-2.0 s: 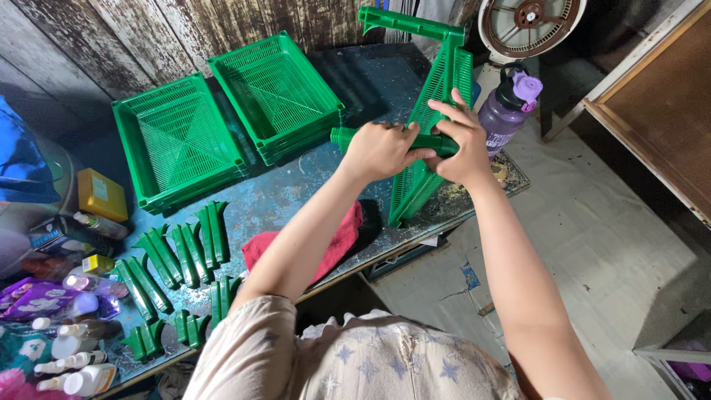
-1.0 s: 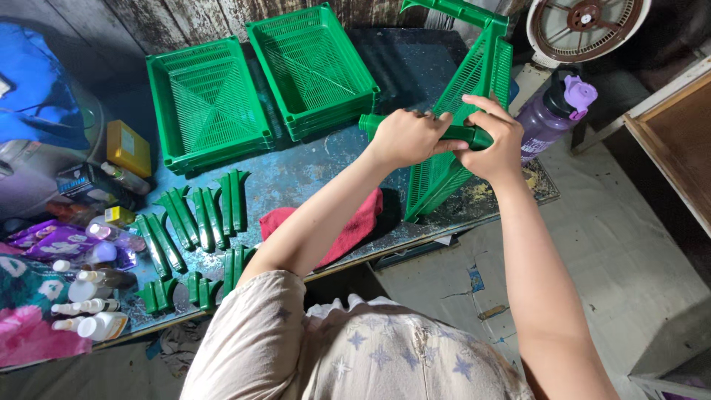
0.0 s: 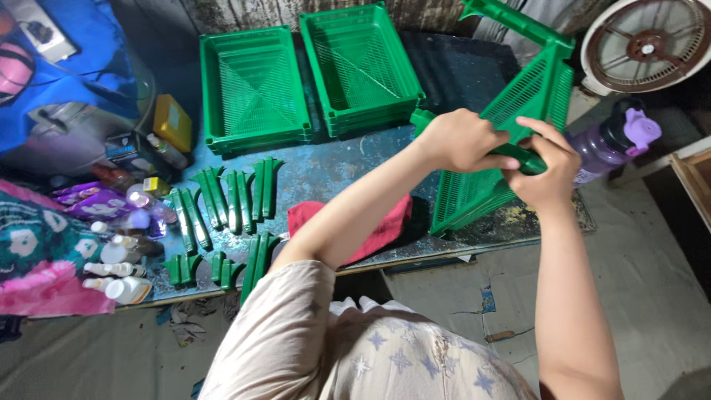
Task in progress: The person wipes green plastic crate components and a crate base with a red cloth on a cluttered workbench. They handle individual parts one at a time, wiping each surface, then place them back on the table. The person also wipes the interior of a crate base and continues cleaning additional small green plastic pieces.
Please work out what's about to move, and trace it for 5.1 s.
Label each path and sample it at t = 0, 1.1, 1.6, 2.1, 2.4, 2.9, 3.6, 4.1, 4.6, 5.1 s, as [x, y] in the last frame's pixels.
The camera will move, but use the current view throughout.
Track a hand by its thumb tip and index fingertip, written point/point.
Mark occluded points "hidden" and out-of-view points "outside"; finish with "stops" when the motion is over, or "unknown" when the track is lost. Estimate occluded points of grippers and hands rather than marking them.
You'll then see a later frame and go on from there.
green plastic crate tray: [505, 139] [503, 144] [493, 169] [466, 174] [459, 173] [463, 168] [481, 170] stops
long green plastic crate leg: [480, 142] [433, 165] [399, 170] [375, 186] [379, 187] [368, 197] [369, 192] [365, 187] [379, 190] [375, 179]
red cloth: [361, 226] [361, 226] [361, 226] [361, 226] [361, 226] [361, 226] [379, 185] [391, 136] [387, 169] [366, 176]
left hand: [513, 167]/[489, 145] [494, 150]/[468, 149] [412, 166]/[406, 176] [370, 170]/[387, 170] [376, 174]/[380, 172] [372, 183]/[370, 184] [360, 185]/[368, 177] [360, 180]/[366, 172] [379, 186]/[384, 169] [373, 170]/[377, 159]
right hand: [511, 157]/[520, 149] [513, 158]/[524, 153] [459, 200]/[491, 193] [433, 233]/[459, 222] [427, 242]/[447, 230] [427, 243]/[447, 229] [410, 194]/[420, 190] [415, 164]/[420, 155] [395, 166]/[399, 158] [381, 195]/[393, 158]

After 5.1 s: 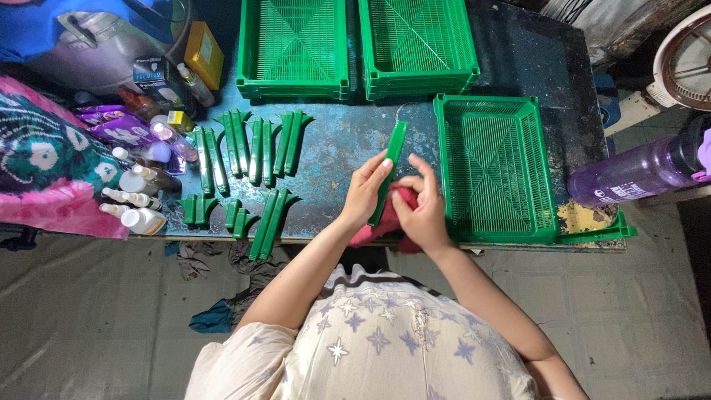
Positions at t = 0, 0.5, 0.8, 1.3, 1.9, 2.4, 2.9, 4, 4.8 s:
long green plastic crate leg: [388, 172] [384, 170] [381, 175] [388, 184] [414, 211] [393, 224] [334, 232] [320, 234] [304, 237]
red cloth: [387, 216] [374, 242] [359, 292] [424, 351] outside outside outside [75, 392] outside
left hand: [387, 164]/[393, 151] [382, 160]/[391, 149] [377, 164]/[387, 159] [379, 171]/[396, 177] [413, 206]/[412, 189] [384, 219]/[392, 212] [325, 223]/[333, 216] [312, 230]/[327, 221] [275, 230]/[306, 221]
right hand: [392, 194]/[411, 156] [389, 191]/[415, 157] [383, 218]/[398, 176] [414, 239]/[414, 210] [462, 248]/[462, 232] [413, 289]/[406, 272] [366, 284]/[370, 273] [327, 200]/[324, 190] [300, 231]/[296, 223]

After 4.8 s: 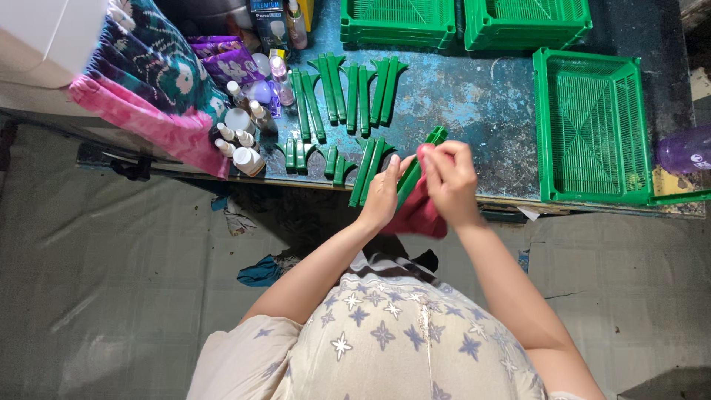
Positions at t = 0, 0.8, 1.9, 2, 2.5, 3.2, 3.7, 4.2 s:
long green plastic crate leg: [417, 169] [425, 172] [423, 188] [424, 189] [439, 149] [409, 147] [409, 145] [412, 155]
red cloth: [419, 209] [411, 228] [488, 220] [488, 214] [427, 223] [410, 209] [410, 212] [465, 195]
left hand: [393, 157]/[416, 155] [412, 162]/[426, 183] [416, 204]/[419, 181] [417, 204]/[419, 183] [385, 166]/[386, 153] [380, 179]/[383, 160] [391, 176]/[393, 151] [476, 205]/[474, 180]
right hand: [427, 159]/[427, 150] [432, 171]/[434, 164] [436, 202]/[436, 186] [436, 202]/[436, 187] [435, 187]/[445, 186] [404, 178]/[416, 178] [408, 175]/[420, 167] [485, 156]/[487, 152]

